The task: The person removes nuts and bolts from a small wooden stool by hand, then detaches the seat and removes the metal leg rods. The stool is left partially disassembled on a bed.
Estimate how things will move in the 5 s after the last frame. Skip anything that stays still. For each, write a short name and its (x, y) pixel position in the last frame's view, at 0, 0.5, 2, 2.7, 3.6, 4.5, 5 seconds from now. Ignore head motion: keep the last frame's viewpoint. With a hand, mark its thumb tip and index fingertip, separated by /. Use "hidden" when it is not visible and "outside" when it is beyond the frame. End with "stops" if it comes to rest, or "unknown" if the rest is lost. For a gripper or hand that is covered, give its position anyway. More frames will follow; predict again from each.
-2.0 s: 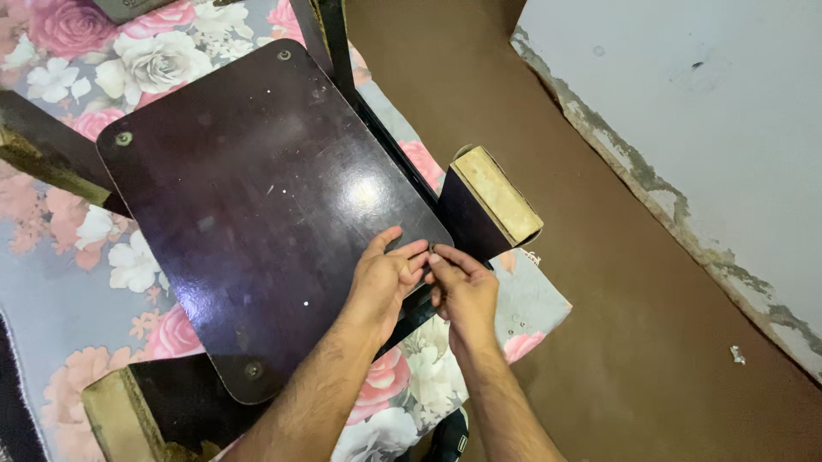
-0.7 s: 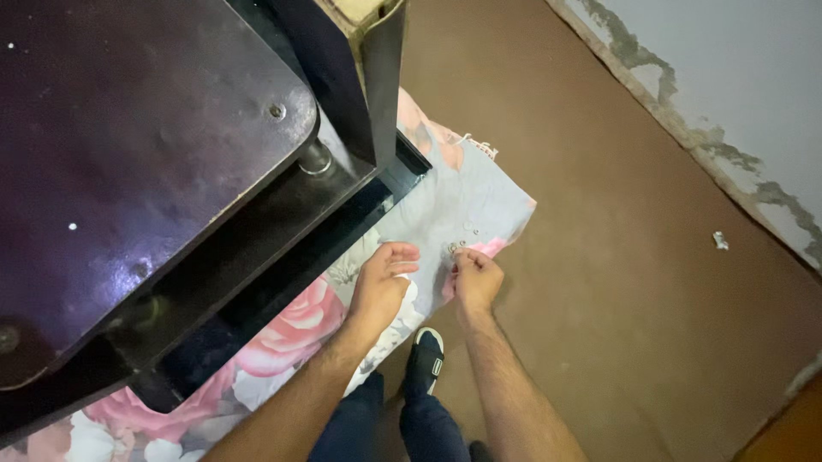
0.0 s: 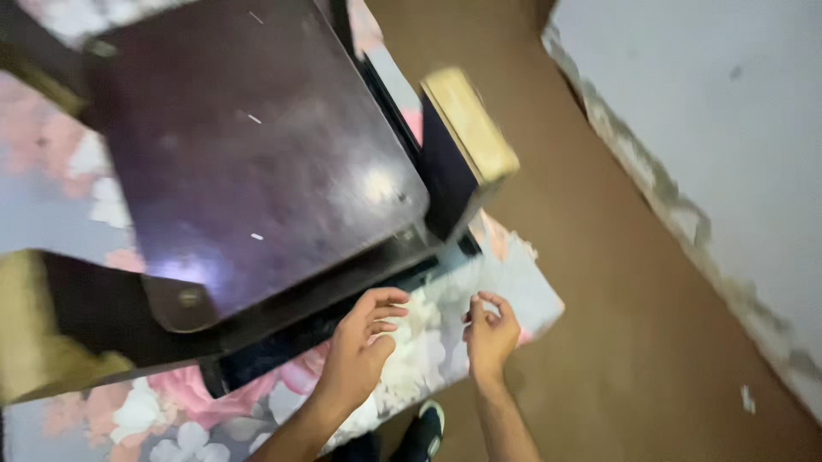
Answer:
small metal hex nut: (100, 47) (100, 47) (100, 47) (102, 37) (95, 35) stops
left hand: (387, 340)/(404, 300) outside (54, 40)/outside (45, 37)/outside (39, 41)/outside (38, 40)/outside (39, 44)/outside
right hand: (473, 300)/(477, 297) (201, 159)/(226, 133) (60, 7)/outside (48, 8)/outside (40, 4)/outside (48, 15)/outside (50, 10)/outside

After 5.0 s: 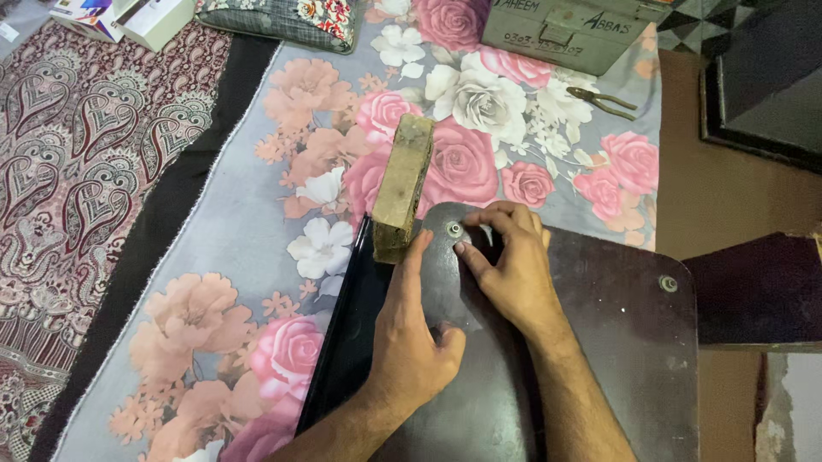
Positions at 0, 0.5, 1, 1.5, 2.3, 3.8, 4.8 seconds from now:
left hand: (445, 324)/(418, 234) (446, 325)/(416, 235) (445, 326)/(416, 235) (446, 325)/(418, 236) (443, 324)/(415, 234) (455, 308)/(424, 222) (456, 308)/(424, 219)
right hand: (460, 249)/(469, 220) (460, 253)/(464, 219) (460, 253)/(461, 224) (449, 237)/(467, 228) (454, 243)/(472, 217) (448, 236)/(465, 222) (449, 237)/(466, 216)

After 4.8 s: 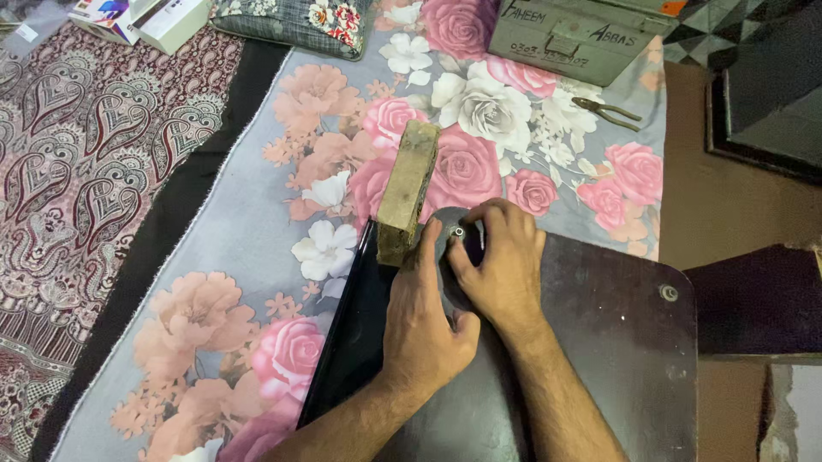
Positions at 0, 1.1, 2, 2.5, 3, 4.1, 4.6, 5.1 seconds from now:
small metal hex nut: (459, 232) (458, 232) (452, 255) hidden hidden hidden hidden hidden

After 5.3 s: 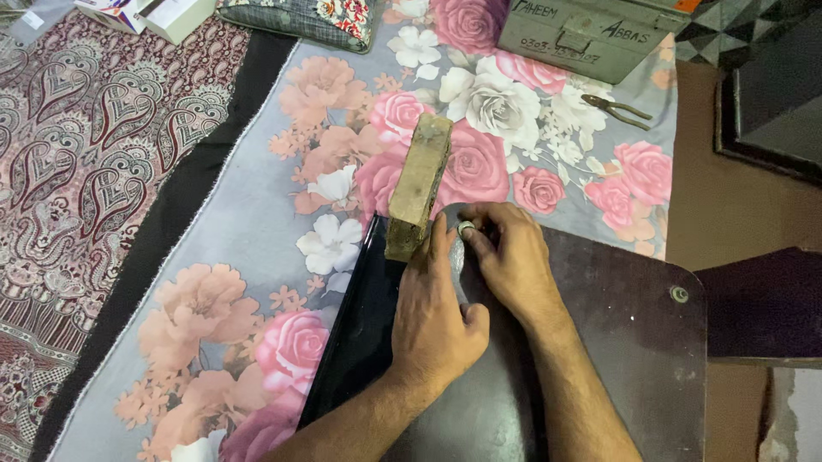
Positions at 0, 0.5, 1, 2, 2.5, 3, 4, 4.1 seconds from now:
small metal hex nut: hidden hidden (471, 263) (471, 263) (471, 263) (496, 268) outside outside
flat metal washer: (466, 227) (467, 229) (465, 229) (470, 266) (473, 286) (472, 284) (603, 448) outside
left hand: (468, 305)/(435, 216) (467, 305)/(436, 216) (466, 305)/(435, 218) (470, 303)/(441, 221) (458, 297)/(441, 219) (464, 291)/(442, 227) outside/(592, 363) outside
right hand: (465, 231)/(469, 212) (477, 242)/(471, 215) (465, 240)/(473, 220) (498, 258)/(501, 246) (495, 264)/(492, 247) (500, 272)/(503, 265) outside/(643, 460) outside

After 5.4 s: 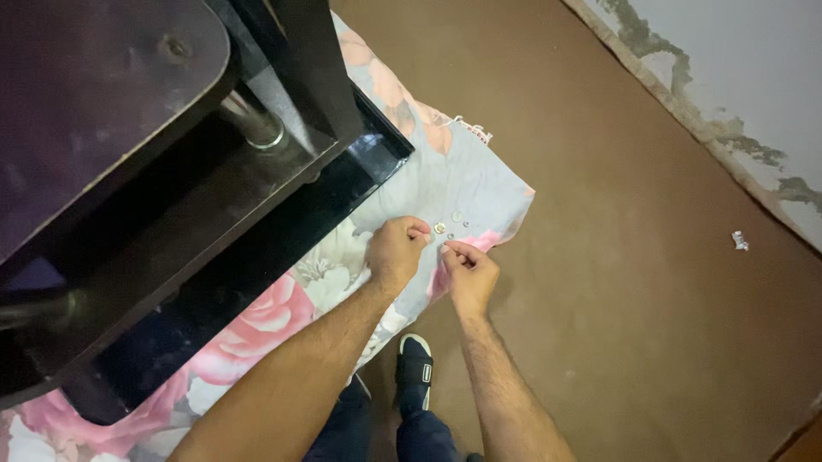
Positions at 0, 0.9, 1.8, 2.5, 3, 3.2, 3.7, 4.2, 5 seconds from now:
left hand: (429, 239)/(425, 232) (144, 212)/(199, 209) outside outside outside outside outside outside outside
right hand: (445, 249)/(448, 243) (375, 204)/(357, 187) outside outside outside outside outside outside outside

